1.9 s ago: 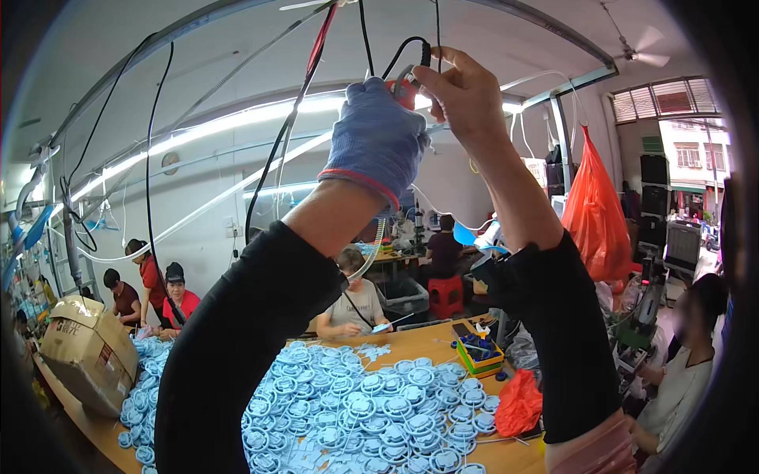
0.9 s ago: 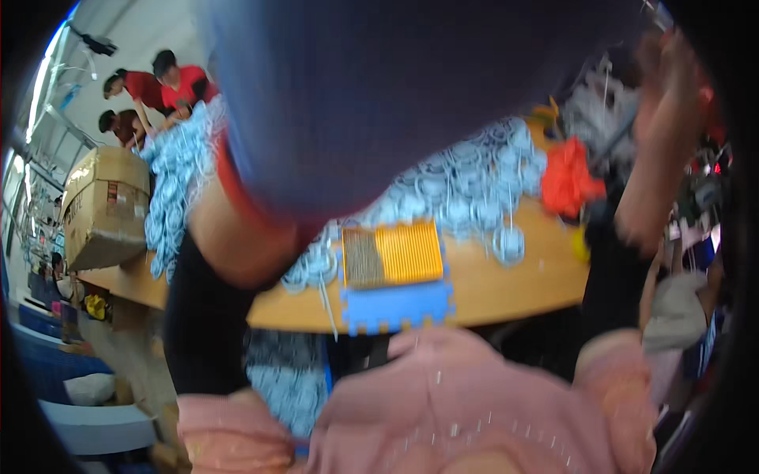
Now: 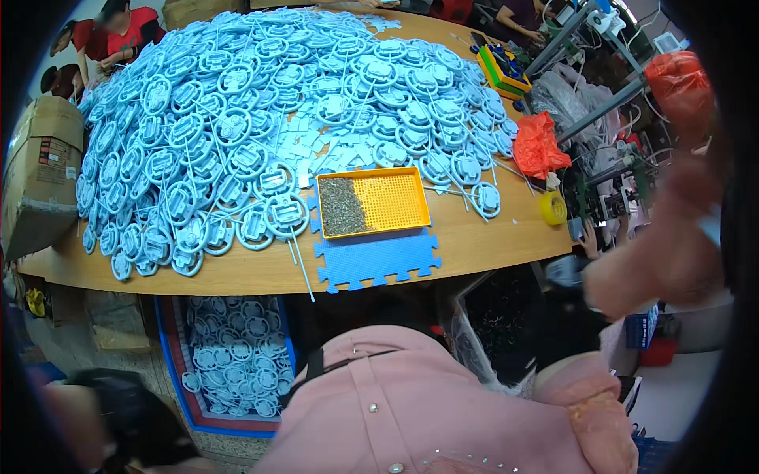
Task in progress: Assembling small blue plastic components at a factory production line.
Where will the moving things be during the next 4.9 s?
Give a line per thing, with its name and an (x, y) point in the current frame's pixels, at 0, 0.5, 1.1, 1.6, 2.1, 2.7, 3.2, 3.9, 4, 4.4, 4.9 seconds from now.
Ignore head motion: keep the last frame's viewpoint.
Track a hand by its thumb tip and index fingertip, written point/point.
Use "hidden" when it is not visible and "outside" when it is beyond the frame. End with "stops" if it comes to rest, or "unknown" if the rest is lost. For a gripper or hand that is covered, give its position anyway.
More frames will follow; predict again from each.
blue plastic wheel with rod: hidden hidden hidden hidden hidden (360, 29) (373, 94) (334, 138) (335, 136) (337, 135) (367, 141)
small flat blue cover: (424, 213) (416, 173) (404, 125) hidden hidden hidden hidden (352, 148) (348, 146) (345, 138) hidden

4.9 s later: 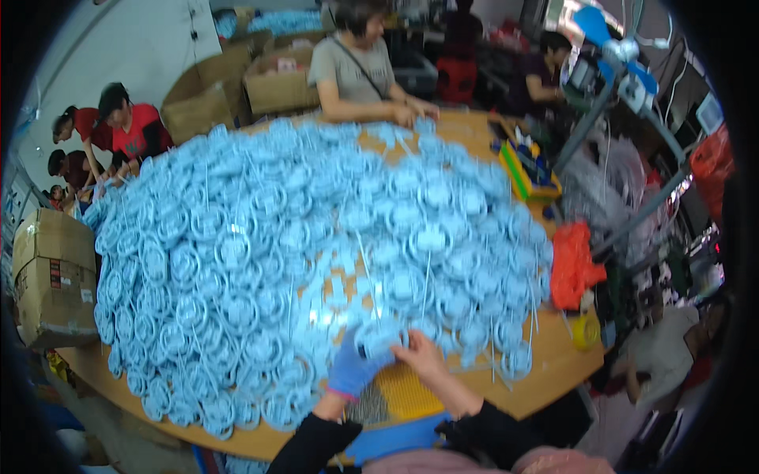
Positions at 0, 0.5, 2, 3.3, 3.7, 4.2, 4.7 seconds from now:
blue plastic wheel with rod: hidden hidden (292, 391) (341, 294) (374, 310) (394, 317) (386, 331)
small flat blue cover: hidden hidden hidden (362, 294) (377, 315) (397, 321) (390, 334)
left hand: (390, 353)/(361, 324) (371, 239)/(364, 208) (273, 393)/(281, 378) (354, 306)/(340, 281) (386, 326)/(374, 297) (403, 326)/(395, 309) (395, 342)/(391, 322)
right hand: (391, 346)/(396, 337) (439, 324)/(436, 316) (351, 268)/(353, 264) (362, 304)/(369, 293) (389, 318)/(385, 302) (408, 320)/(406, 315) (398, 335)/(401, 333)

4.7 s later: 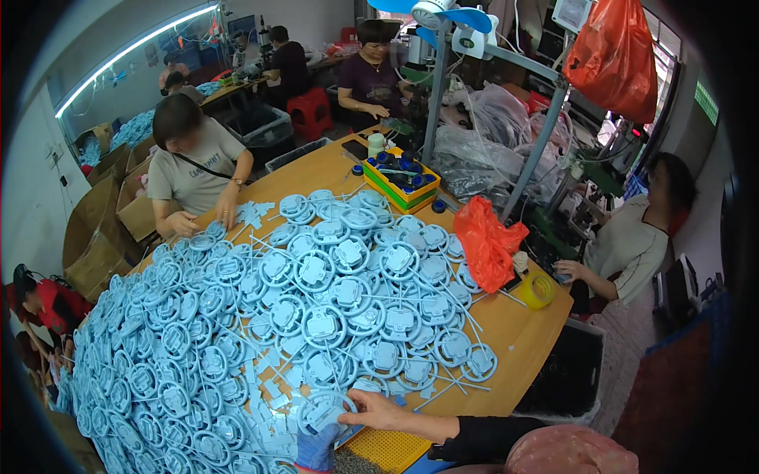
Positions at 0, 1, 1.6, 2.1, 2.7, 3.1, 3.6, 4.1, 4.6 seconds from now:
blue plastic wheel with rod: (327, 416) (386, 267) hidden hidden hidden hidden hidden hidden hidden
blue plastic wheel with rod: hidden hidden hidden hidden hidden hidden (293, 243) (248, 329) hidden
left hand: (340, 424)/(328, 405) (317, 431)/(295, 413) (327, 435)/(313, 421) (320, 439)/(307, 427) (313, 439)/(303, 426) (317, 432)/(307, 420) (315, 429)/(302, 416) (287, 438)/(291, 420) outside
right hand: (339, 417)/(344, 408) (372, 344)/(367, 337) (381, 197)/(363, 221) (260, 302)/(249, 273) (311, 309)/(293, 279) (288, 284)/(289, 269) (289, 260)/(294, 246) (280, 351)/(259, 328) (318, 425)/(307, 418)

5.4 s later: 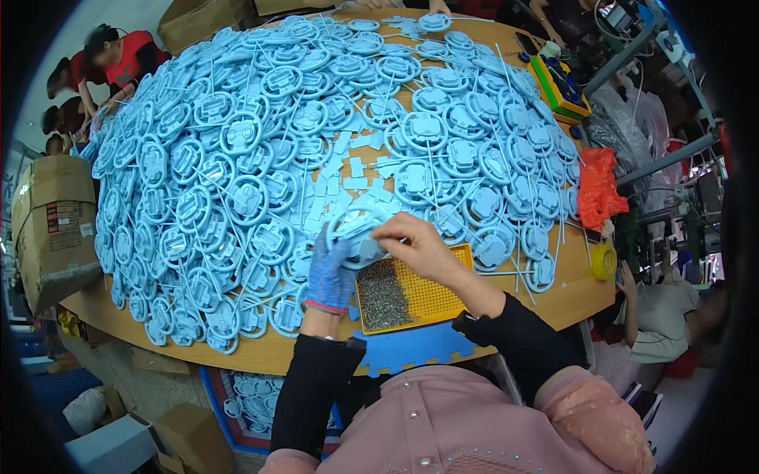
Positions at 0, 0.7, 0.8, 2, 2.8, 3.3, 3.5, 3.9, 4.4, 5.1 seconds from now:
yellow tray of screws: (415, 289) (415, 289) (415, 289) (415, 289) (422, 295) (412, 287) (411, 291) (432, 295) (435, 292) (439, 283)
blue plastic wheel with rod: (359, 237) (391, 222) (392, 222) (403, 209) hidden hidden hidden hidden hidden hidden
small flat blue cover: (370, 248) (396, 227) (396, 227) (408, 216) hidden hidden hidden hidden hidden hidden
left hand: (343, 247)/(337, 222) (394, 230)/(374, 203) (396, 229)/(376, 203) (414, 221)/(391, 193) (374, 267)/(360, 232) (385, 302)/(357, 265) (381, 301)/(358, 263) (414, 307)/(381, 270) (404, 296)/(379, 262) (408, 302)/(381, 266)
right hand: (383, 242)/(374, 234) (407, 221)/(408, 221) (409, 219)/(413, 221) (420, 211)/(416, 204) (455, 261)/(458, 246) (467, 296)/(470, 282) (467, 299)/(467, 286) (487, 302)/(485, 294) (509, 257)/(514, 261) (420, 71)/(427, 59)

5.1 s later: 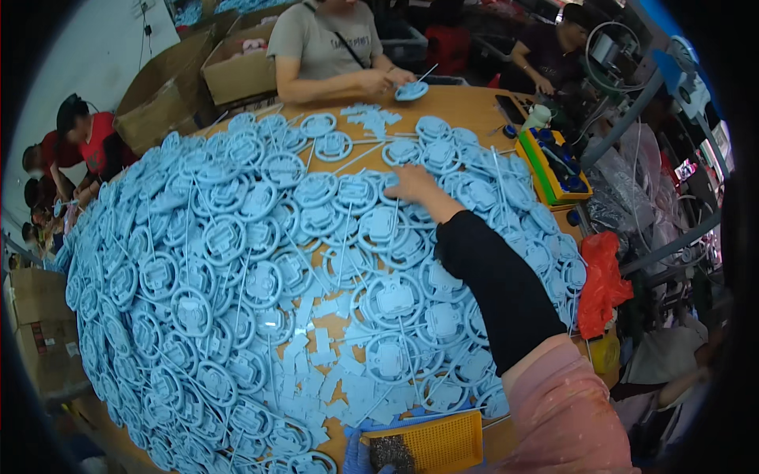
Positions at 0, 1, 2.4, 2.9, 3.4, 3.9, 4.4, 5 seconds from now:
blue plastic wheel with rod: hidden (282, 423) (333, 386) (329, 387) (364, 382) (481, 293) hidden hidden
small flat blue cover: hidden hidden (368, 406) (340, 390) (367, 384) hidden hidden hidden
left hand: (393, 465)/(362, 438) (289, 433)/(273, 411) (321, 390)/(336, 375) (328, 395)/(334, 377) (373, 400)/(373, 378) (350, 384)/(331, 355) (325, 243)/(319, 212) (364, 228)/(352, 201)
right hand: (382, 192)/(389, 171) (323, 355)/(324, 344) (373, 408)/(377, 404) (353, 401)/(358, 385) (383, 381)/(389, 379) (405, 339)/(406, 317) (377, 269)/(375, 239) (400, 212)/(409, 198)

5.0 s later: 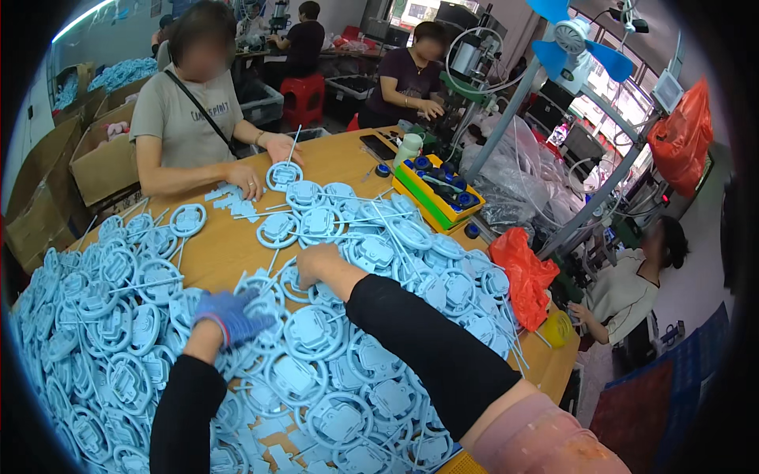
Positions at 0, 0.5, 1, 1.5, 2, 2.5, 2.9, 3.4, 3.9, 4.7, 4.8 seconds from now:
blue plastic wheel with rod: (257, 299) (196, 404) (198, 460) outside hidden hidden hidden hidden hidden hidden hidden
blue plastic wheel with rod: (301, 280) (299, 294) (337, 235) outside outside outside outside outside outside outside outside
blue plastic wheel with rod: hidden (257, 339) (257, 339) (257, 339) (257, 339) (257, 339) (260, 345) (257, 341) (254, 369) hidden hidden
small flat blue cover: hidden hidden hidden hidden hidden hidden hidden hidden hidden (268, 333) (265, 359)
left hand: (274, 324)/(250, 294) (287, 430)/(262, 416) outside outside outside outside outside outside outside outside outside
right hand: (304, 290)/(308, 271) (304, 305)/(298, 269) (352, 245)/(351, 220) outside/(320, 462) (309, 270)/(308, 264) (283, 305)/(294, 301) (285, 343)/(286, 321) (331, 307)/(331, 277) (249, 371)/(250, 348) (279, 336)/(276, 330) (277, 366)/(274, 358)

